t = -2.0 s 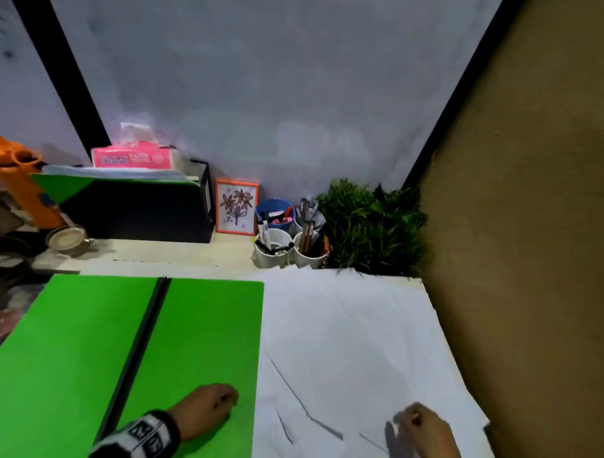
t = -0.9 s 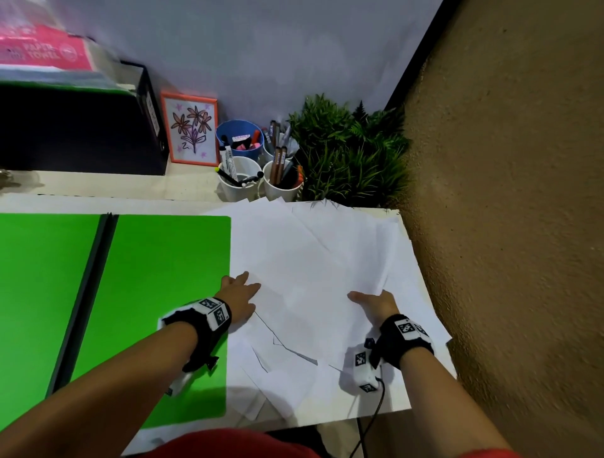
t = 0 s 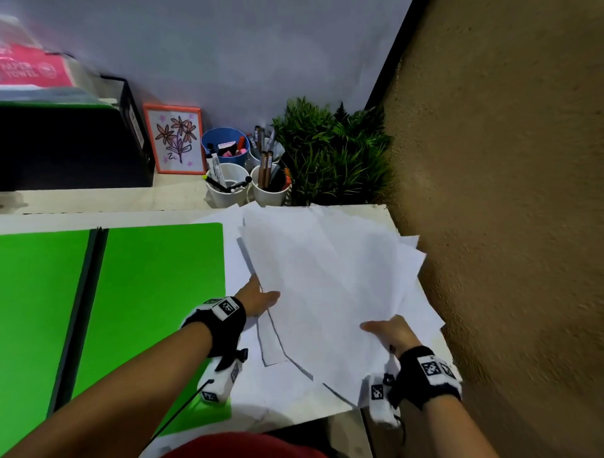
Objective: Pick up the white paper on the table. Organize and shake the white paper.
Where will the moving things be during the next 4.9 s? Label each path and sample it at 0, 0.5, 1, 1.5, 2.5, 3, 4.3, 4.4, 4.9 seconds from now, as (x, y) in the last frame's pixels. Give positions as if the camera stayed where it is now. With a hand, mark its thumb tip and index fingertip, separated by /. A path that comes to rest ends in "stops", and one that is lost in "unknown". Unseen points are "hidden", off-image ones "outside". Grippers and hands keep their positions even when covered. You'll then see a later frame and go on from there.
stack of white paper sheets: (326, 293) (311, 283) (356, 232) (323, 269) (305, 294) (310, 249) (324, 231) (324, 228) (323, 236)
left hand: (277, 293)/(262, 282) (262, 304)/(254, 277) (265, 262)/(235, 259) (267, 268)/(259, 257) (248, 295)/(247, 284) (264, 257)/(264, 241) (286, 222)/(283, 193) (288, 215)/(283, 188) (284, 216)/(290, 192)
right hand: (361, 323)/(367, 320) (351, 307)/(352, 299) (406, 268)/(403, 254) (365, 302)/(364, 286) (344, 305)/(342, 290) (348, 273)/(351, 257) (351, 236)/(365, 215) (351, 232)/(365, 215) (364, 239)/(370, 226)

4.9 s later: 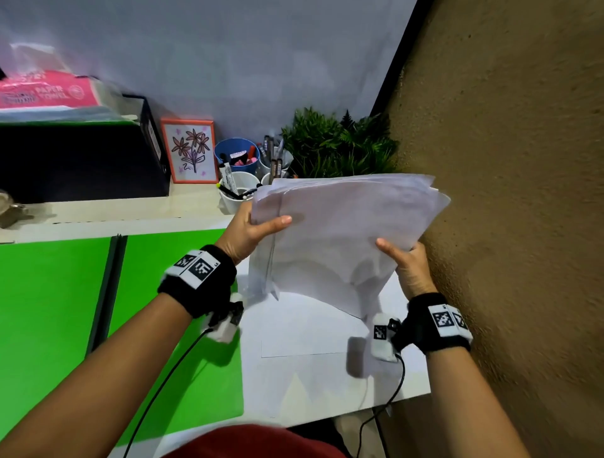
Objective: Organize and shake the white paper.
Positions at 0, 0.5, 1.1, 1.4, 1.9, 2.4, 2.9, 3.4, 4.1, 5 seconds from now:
stack of white paper sheets: (332, 236) (338, 218) (328, 233) (328, 233) (348, 185) (340, 184) (320, 236) (318, 228) (314, 230) (260, 261)
left hand: (295, 217)/(301, 195) (306, 208)/(307, 188) (301, 238)/(301, 218) (284, 229)/(287, 226) (281, 262)/(281, 258) (278, 243)/(274, 252) (286, 223)/(287, 199) (289, 178)/(290, 179) (274, 228)/(275, 216) (227, 270)/(229, 274)
right hand: (372, 238)/(377, 227) (358, 232)/(370, 217) (345, 239)/(355, 230) (356, 242)/(364, 231) (367, 222)/(379, 235) (366, 216)/(372, 234) (356, 218)/(360, 208) (379, 185)/(371, 191) (346, 232)/(352, 220) (391, 310)/(415, 310)

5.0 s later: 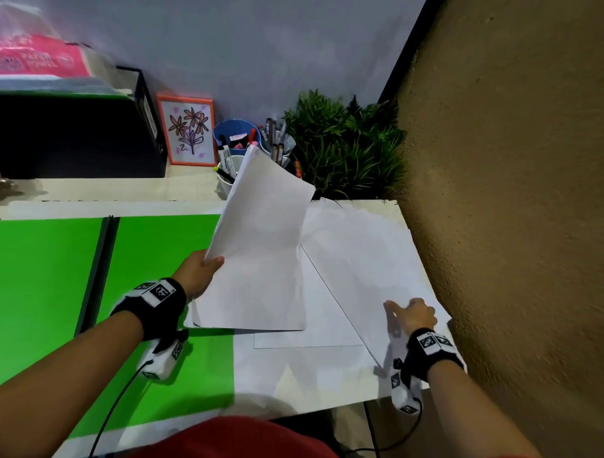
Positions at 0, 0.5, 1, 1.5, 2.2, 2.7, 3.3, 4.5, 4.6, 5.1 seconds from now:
stack of white paper sheets: (257, 250) (255, 255) (258, 255) (256, 256) (245, 255) (240, 249) (257, 229) (301, 204) (301, 201) (296, 212)
left hand: (222, 258)/(224, 261) (219, 264)/(222, 270) (223, 263)/(223, 271) (222, 264)/(224, 270) (210, 264)/(213, 267) (204, 262)/(204, 264) (228, 249)/(227, 252) (267, 200)/(257, 178) (257, 195)/(260, 176) (255, 221)/(254, 217)
right hand: (388, 305)/(412, 306) (388, 294)/(421, 278) (383, 289)/(421, 282) (366, 298)/(391, 295) (372, 295)/(379, 291) (418, 268)/(416, 267) (433, 228)/(432, 230) (337, 219)/(344, 205) (340, 218)/(346, 204) (329, 218)/(332, 219)

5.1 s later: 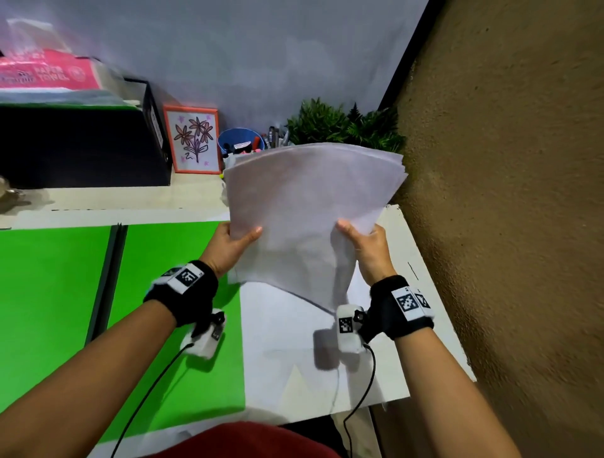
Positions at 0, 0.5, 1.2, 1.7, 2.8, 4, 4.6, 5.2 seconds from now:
stack of white paper sheets: (304, 217) (226, 263) (226, 276) (224, 277) (207, 258) (302, 180) (314, 206) (312, 211)
left hand: (264, 227)/(263, 223) (193, 260)/(190, 269) (185, 275)/(184, 282) (182, 276)/(183, 277) (165, 267)/(166, 263) (273, 222)/(257, 200) (280, 203)/(278, 190) (245, 141)/(271, 152)
right hand: (336, 222)/(339, 223) (375, 293)/(395, 296) (331, 303)/(361, 296) (323, 298)/(340, 293) (426, 268)/(431, 264) (342, 235)/(353, 214) (349, 221)/(360, 205) (394, 149)/(377, 181)

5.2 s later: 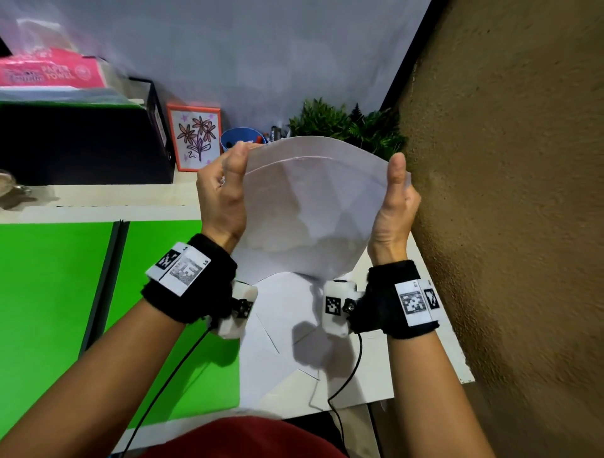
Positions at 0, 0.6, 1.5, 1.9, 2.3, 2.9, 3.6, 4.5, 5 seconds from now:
stack of white paper sheets: (310, 208) (307, 219) (307, 205) (309, 222) (293, 218) (198, 267) (201, 271) (184, 244) (256, 223)
left hand: (244, 138)/(270, 149) (258, 150)/(266, 141) (265, 232)/(267, 228) (265, 254)/(269, 246) (256, 258)/(254, 243) (163, 284)/(165, 282) (166, 289)/(168, 289) (152, 271)/(153, 268) unknown
right hand: (390, 147)/(374, 179) (381, 166)/(372, 171) (329, 236)/(342, 224) (317, 259)/(324, 251) (312, 266)/(316, 260) (331, 290)/(355, 278) (307, 296)/(329, 291) (420, 250)/(422, 250) (324, 270)/(321, 260)

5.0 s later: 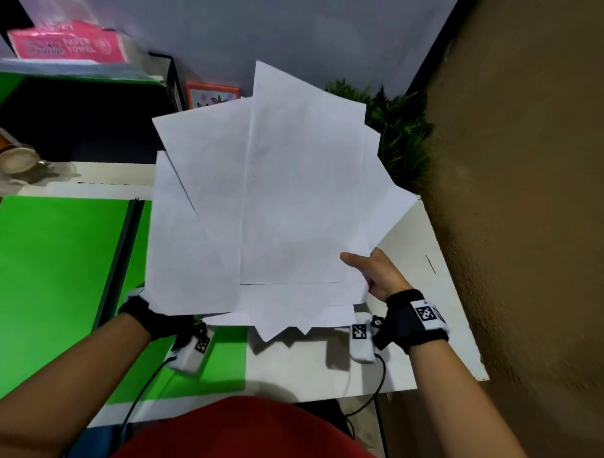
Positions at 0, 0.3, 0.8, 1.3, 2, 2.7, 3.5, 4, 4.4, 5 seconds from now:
stack of white paper sheets: (274, 208) (298, 183) (329, 149) (342, 171) (336, 169) (337, 169) (333, 143) (328, 156) (323, 159) (325, 147)
right hand: (341, 259)/(338, 249) (348, 236)/(357, 240) (350, 231)/(353, 238) (346, 241)/(352, 243) (364, 215)/(369, 207) (372, 212)/(370, 214) (363, 210)/(372, 204) (374, 202)/(378, 223) (359, 211)/(366, 208) (402, 180)/(394, 173)

